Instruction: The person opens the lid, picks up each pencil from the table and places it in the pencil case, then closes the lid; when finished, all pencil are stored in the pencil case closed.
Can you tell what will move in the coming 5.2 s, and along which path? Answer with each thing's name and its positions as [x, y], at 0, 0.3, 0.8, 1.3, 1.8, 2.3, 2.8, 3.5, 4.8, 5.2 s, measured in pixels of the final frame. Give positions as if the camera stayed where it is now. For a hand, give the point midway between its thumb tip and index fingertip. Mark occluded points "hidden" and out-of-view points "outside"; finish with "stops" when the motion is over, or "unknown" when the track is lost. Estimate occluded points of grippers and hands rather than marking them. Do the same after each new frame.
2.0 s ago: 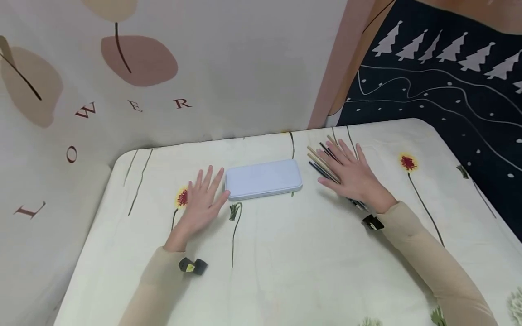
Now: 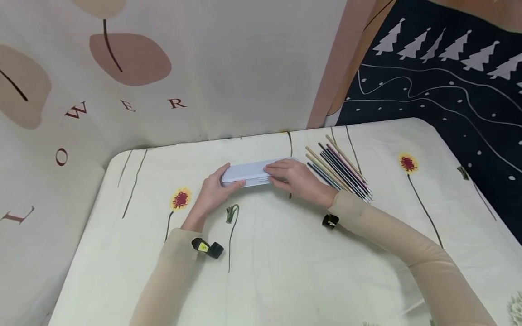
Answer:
right hand: [260, 175] [258, 172] [258, 166] [259, 165] [259, 164] [260, 161] [258, 157] [270, 141] [278, 130] [295, 135]

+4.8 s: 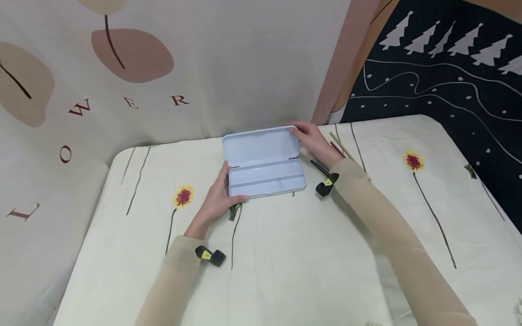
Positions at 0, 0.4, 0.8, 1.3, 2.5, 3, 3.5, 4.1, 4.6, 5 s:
yellow pencil: [348, 154] [348, 154] [348, 154] [348, 154] [350, 154] [347, 152] [342, 151] [328, 154] [310, 156] [293, 161]
right hand: [281, 128] [298, 133] [318, 136] [338, 147] [356, 166] [358, 163] [356, 160] [346, 159] [326, 158] [309, 160]

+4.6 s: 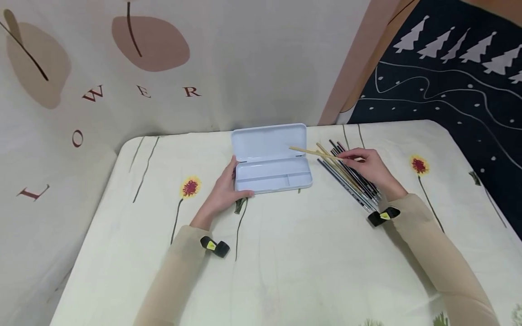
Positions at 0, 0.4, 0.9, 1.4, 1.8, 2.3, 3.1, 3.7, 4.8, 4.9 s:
yellow pencil: [319, 154] [301, 158] [283, 169] [273, 170] [272, 172] [271, 174] [271, 165] stops
right hand: [334, 157] [317, 159] [300, 165] [288, 166] [286, 168] [287, 168] [309, 160] [332, 159] [361, 166] [360, 167]

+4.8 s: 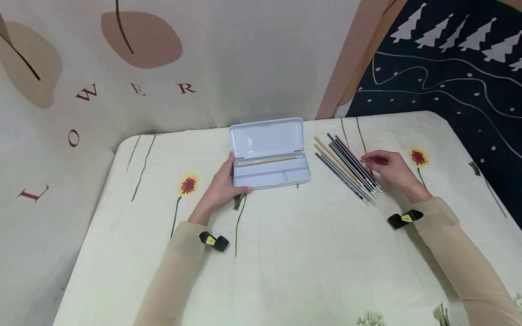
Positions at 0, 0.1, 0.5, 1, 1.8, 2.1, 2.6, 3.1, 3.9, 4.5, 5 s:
red pencil: [357, 160] [357, 160] [357, 160] [355, 157] [352, 150] [338, 147] [309, 152] [286, 163] [272, 167] stops
right hand: [359, 160] [359, 161] [356, 163] [355, 163] [358, 154] [347, 150] [318, 152] [295, 161] [279, 165] [278, 163] [295, 151]

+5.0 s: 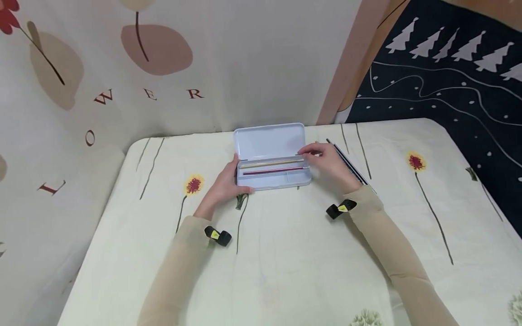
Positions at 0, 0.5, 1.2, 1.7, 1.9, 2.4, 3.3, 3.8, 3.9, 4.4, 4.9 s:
right hand: [296, 154] [320, 150] [317, 162] [305, 169] [308, 167] [329, 160] [351, 161] stops

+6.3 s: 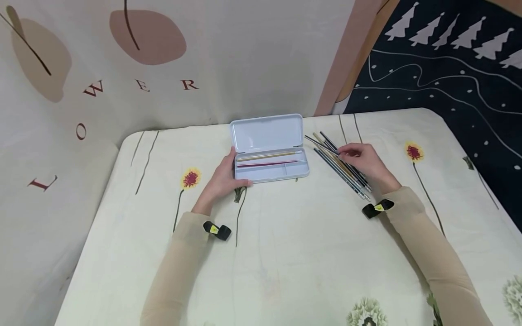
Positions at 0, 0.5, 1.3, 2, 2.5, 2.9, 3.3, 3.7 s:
dark navy pencil: [330, 150] [315, 151] [294, 152] [277, 153] [268, 154] [266, 158] stops
right hand: [332, 153] [319, 154] [298, 154] [281, 153] [269, 154] [266, 156] [267, 156] [273, 155]

